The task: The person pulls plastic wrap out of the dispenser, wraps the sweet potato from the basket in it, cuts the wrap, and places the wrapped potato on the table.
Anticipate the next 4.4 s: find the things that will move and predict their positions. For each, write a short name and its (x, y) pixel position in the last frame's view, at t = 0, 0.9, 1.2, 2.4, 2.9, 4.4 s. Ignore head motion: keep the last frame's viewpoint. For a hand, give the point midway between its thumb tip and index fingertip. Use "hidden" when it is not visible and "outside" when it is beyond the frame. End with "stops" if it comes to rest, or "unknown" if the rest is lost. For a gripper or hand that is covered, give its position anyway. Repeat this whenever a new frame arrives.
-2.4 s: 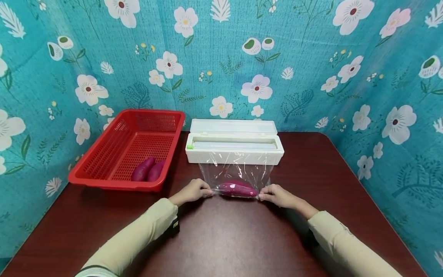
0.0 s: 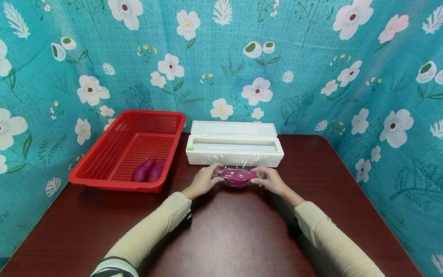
purple sweet potato: (237, 178) (237, 166) (237, 163) (236, 167) (234, 171) (235, 173)
left hand: (228, 173) (231, 165) (230, 160) (227, 166) (224, 169) (208, 155)
right hand: (255, 177) (254, 165) (252, 163) (252, 168) (252, 171) (245, 161)

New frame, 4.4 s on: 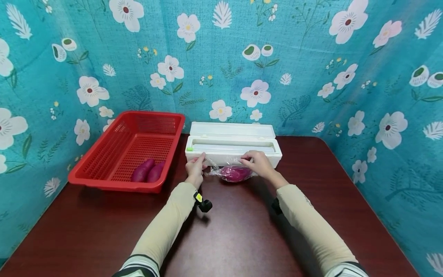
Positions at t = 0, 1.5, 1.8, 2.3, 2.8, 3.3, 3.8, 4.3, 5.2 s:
clear plastic wrap sheet: (231, 168) (225, 169) (226, 169) (221, 169) (244, 170) stops
right hand: (244, 161) (235, 163) (228, 159) (209, 144) (196, 147) (193, 148) (193, 150) (196, 149) (199, 150)

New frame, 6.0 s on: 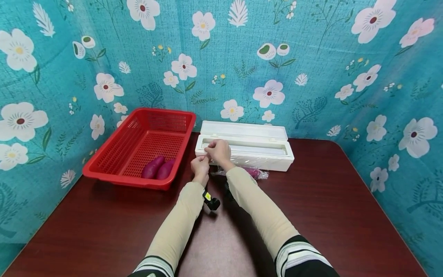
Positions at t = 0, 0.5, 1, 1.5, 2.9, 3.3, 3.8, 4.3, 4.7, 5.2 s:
left hand: (214, 158) (215, 157) (214, 156) (213, 155) (215, 157) (214, 158) (211, 149) (212, 150) (211, 150) (208, 150)

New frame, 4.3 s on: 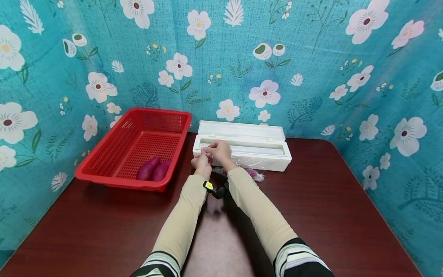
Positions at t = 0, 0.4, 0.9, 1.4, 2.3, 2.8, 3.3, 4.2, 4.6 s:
clear plastic wrap sheet: (252, 171) (252, 170) (253, 172) (224, 170) (224, 169) (224, 169) (226, 171) stops
left hand: (208, 151) (207, 150) (204, 150) (203, 151) (209, 152) (219, 154) (217, 150) (216, 154) (213, 152)

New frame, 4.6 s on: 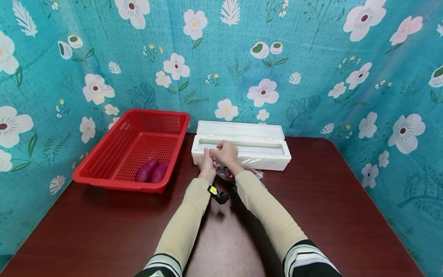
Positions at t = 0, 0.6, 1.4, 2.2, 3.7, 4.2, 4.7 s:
clear plastic wrap sheet: (227, 172) (228, 171) (231, 170) (236, 169) (232, 172) (235, 173) (239, 173)
left hand: (212, 152) (208, 151) (208, 151) (204, 151) (206, 154) (227, 171) (231, 178)
right hand: (217, 150) (222, 149) (238, 150) (267, 151) (272, 162) (273, 174) (257, 173)

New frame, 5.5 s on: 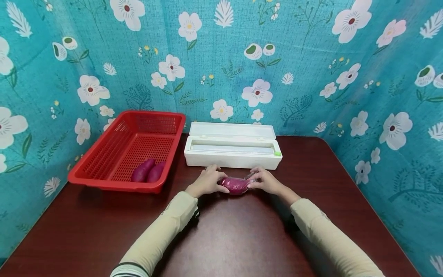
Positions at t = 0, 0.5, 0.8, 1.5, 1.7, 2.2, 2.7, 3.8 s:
purple sweet potato: (235, 185) (234, 184) (234, 183) (234, 184) (235, 181) (252, 172) (289, 153) (305, 166)
clear plastic wrap sheet: (235, 185) (235, 183) (235, 183) (234, 184) (235, 181) (249, 171) (287, 152) (303, 164)
left hand: (232, 186) (230, 180) (229, 185) (227, 186) (228, 182) (225, 170) (225, 179) (223, 184)
right hand: (251, 185) (250, 184) (248, 183) (247, 186) (249, 184) (266, 175) (300, 162) (315, 175)

